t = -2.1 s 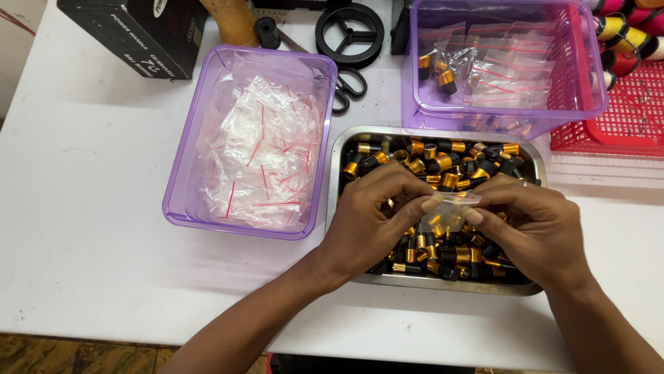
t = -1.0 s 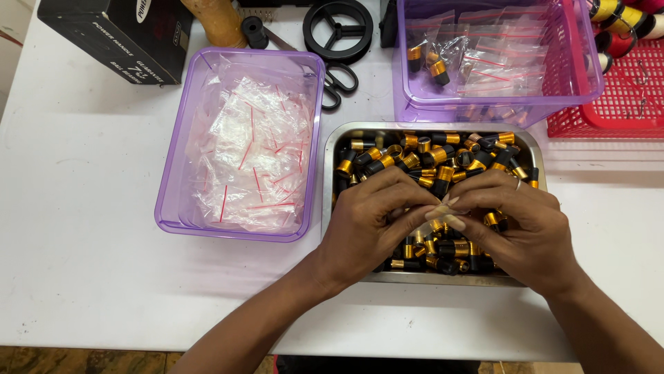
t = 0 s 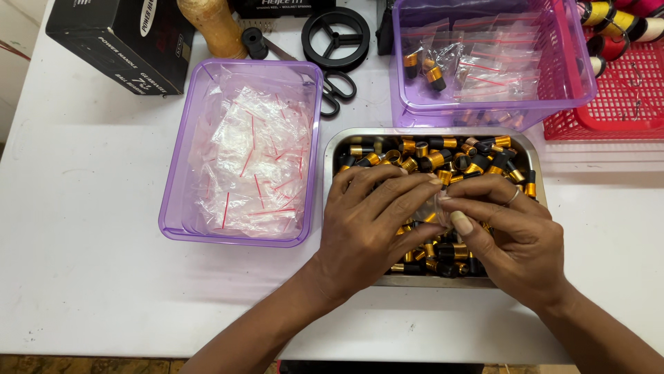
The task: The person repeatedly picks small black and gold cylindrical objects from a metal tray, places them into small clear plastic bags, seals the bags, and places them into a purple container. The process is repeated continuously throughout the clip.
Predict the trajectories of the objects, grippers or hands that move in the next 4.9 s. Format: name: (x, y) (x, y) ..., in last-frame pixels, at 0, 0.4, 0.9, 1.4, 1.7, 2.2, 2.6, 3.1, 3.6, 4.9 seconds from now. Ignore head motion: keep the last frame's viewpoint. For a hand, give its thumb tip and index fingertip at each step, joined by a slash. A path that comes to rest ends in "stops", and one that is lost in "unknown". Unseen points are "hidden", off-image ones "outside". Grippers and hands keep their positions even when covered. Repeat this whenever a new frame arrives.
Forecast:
small clear zip bag: (433, 211) (439, 223) (441, 226) (429, 219) (431, 225) (422, 214) (423, 215) (413, 183) (412, 179) (418, 191)
left hand: (447, 220)/(437, 184) (456, 224)/(448, 195) (457, 226)/(447, 206) (448, 226)/(440, 197) (450, 236)/(447, 205) (442, 227)/(438, 196) (444, 229)/(440, 196) (421, 193)/(422, 166) (420, 189)/(417, 159) (428, 203)/(425, 169)
right hand: (456, 216)/(442, 201) (458, 219)/(463, 195) (451, 217)/(456, 203) (450, 250)/(445, 224) (456, 247)/(448, 230) (471, 241)/(442, 207) (523, 241)/(441, 208) (576, 143)/(526, 147) (535, 150)/(541, 144) (534, 166)/(533, 155)

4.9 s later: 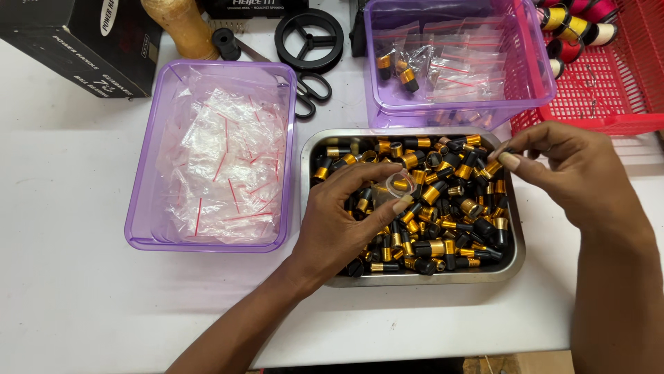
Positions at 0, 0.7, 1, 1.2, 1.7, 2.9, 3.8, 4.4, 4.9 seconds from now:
black and gold cylindrical cap: (496, 162) (475, 185) (466, 195) (461, 201) (491, 152) hidden (393, 196) (389, 197) (393, 201)
left hand: (404, 201)/(400, 169) (404, 200)/(401, 168) (405, 201)/(401, 169) (406, 200)/(403, 171) (407, 207)/(402, 171) (390, 195)/(415, 172) (384, 186)/(385, 180) (377, 180)/(378, 181) (386, 187)/(385, 184)
right hand: (503, 163)/(501, 152) (480, 195)/(474, 178) (467, 195)/(458, 174) (461, 193)/(459, 177) (505, 153)/(508, 140) (419, 195)/(411, 186) (416, 188)/(414, 183) (401, 218)/(406, 212) (417, 183)/(414, 179)

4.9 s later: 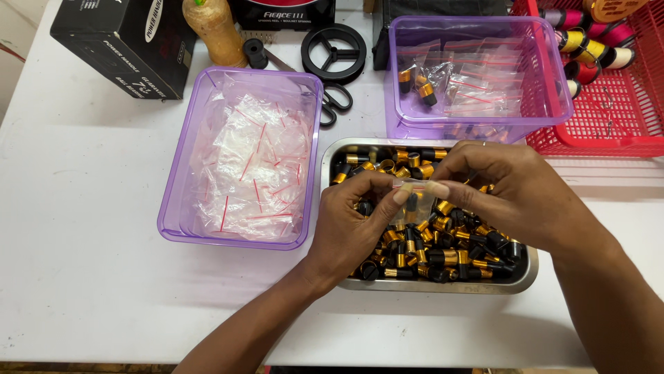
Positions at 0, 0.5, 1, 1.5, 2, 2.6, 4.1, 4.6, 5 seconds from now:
black and gold cylindrical cap: (411, 208) (411, 208) (411, 207) (411, 209) (408, 206) (409, 207) (407, 204) (404, 206) (399, 202)
left hand: (406, 193)/(404, 191) (406, 193)/(405, 190) (406, 192)/(403, 191) (405, 191)/(403, 190) (396, 186)/(401, 187) (398, 187)/(400, 191) (393, 184)/(392, 186) stops
right hand: (435, 192)/(432, 188) (432, 186)/(427, 185) (428, 183)/(428, 186) (420, 182)/(422, 191) (421, 177)/(422, 185) (416, 180)/(420, 186) (412, 187)/(412, 186) (407, 186)/(414, 191) (412, 179)/(403, 188)

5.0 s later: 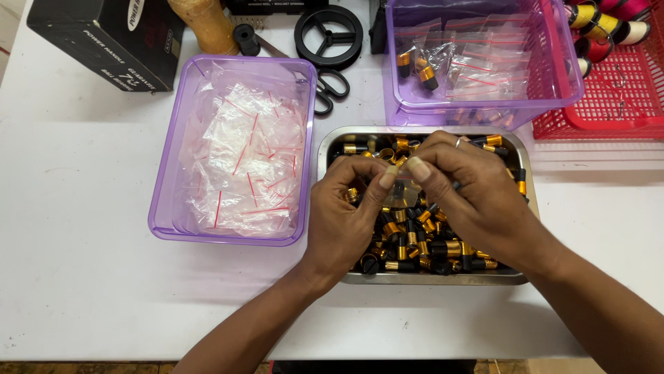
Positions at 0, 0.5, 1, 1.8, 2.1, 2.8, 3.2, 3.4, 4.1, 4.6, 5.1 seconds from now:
small clear zip bag: (403, 189) (405, 194) (399, 195) (402, 195) (409, 196) (427, 183) (415, 192) (416, 194) (417, 198) (420, 197) (413, 203)
black and gold cylindrical cap: (398, 193) (402, 199) (394, 197) (395, 205) (403, 204) (426, 188) (413, 195) (413, 196) (413, 200) (410, 204) (407, 207)
left hand: (391, 175)/(391, 179) (397, 178)/(398, 182) (387, 174)/(386, 178) (390, 174)/(387, 179) (395, 178)/(399, 171) (424, 203)/(414, 178) (402, 181)/(397, 188) (404, 183)/(398, 188) stops
right hand: (412, 169)/(403, 179) (411, 180)/(416, 180) (402, 193)/(403, 183) (398, 232)/(411, 228) (415, 199)/(415, 205) (442, 172)/(437, 174) (426, 189)/(425, 185) (421, 187)/(429, 189) (431, 197)/(431, 192) (434, 192)/(438, 190) (432, 198)/(428, 190)

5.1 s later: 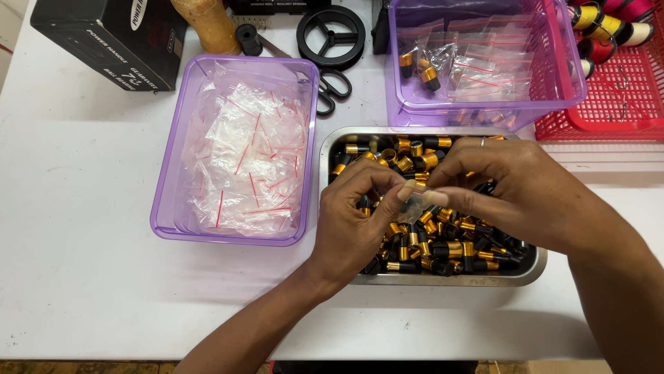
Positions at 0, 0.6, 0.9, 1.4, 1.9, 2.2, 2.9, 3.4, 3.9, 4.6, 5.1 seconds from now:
small clear zip bag: (415, 204) (417, 202) (510, 113) (534, 78) (515, 103) stops
black and gold cylindrical cap: (409, 208) (413, 209) (503, 123) (535, 86) (513, 110) stops
left hand: (410, 186)/(403, 194) (412, 189)/(405, 193) (393, 175)/(404, 169) (390, 173)/(410, 190) (392, 173)/(411, 191) (392, 175)/(412, 193) (395, 183)/(409, 186) (269, 132)/(265, 128) (266, 186)/(226, 182) (255, 202)/(253, 171) (252, 197)/(237, 182)
right hand: (434, 199)/(430, 191) (437, 200)/(429, 171) (542, 102)/(546, 92) (551, 61)/(548, 45) (531, 69)/(524, 59) (521, 76)/(512, 71) (496, 145)/(493, 119) (421, 215)/(419, 208) stops

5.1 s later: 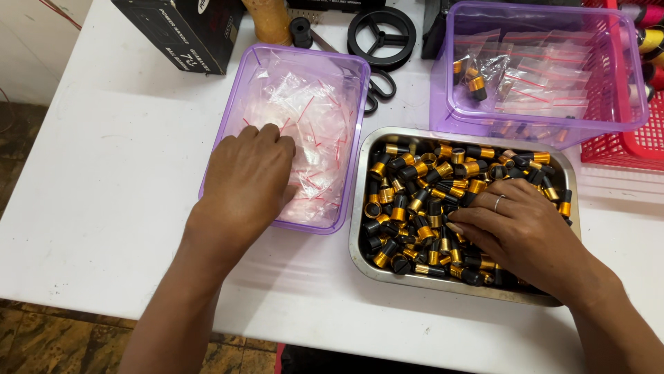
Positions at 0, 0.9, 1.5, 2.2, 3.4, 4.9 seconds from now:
small clear zip bag: hidden (298, 121) (288, 99) (288, 99) (462, 205) (472, 205)
left hand: (289, 185)/(277, 169) (287, 120)/(281, 124) (282, 90)/(278, 99) (272, 92)/(268, 103) (455, 196)/(456, 191) (468, 219)/(467, 204)
right hand: (457, 227)/(454, 220) (457, 227)/(453, 219) (457, 227)/(454, 218) (457, 226)/(453, 219) (491, 197)/(493, 183) (489, 206)/(497, 206)

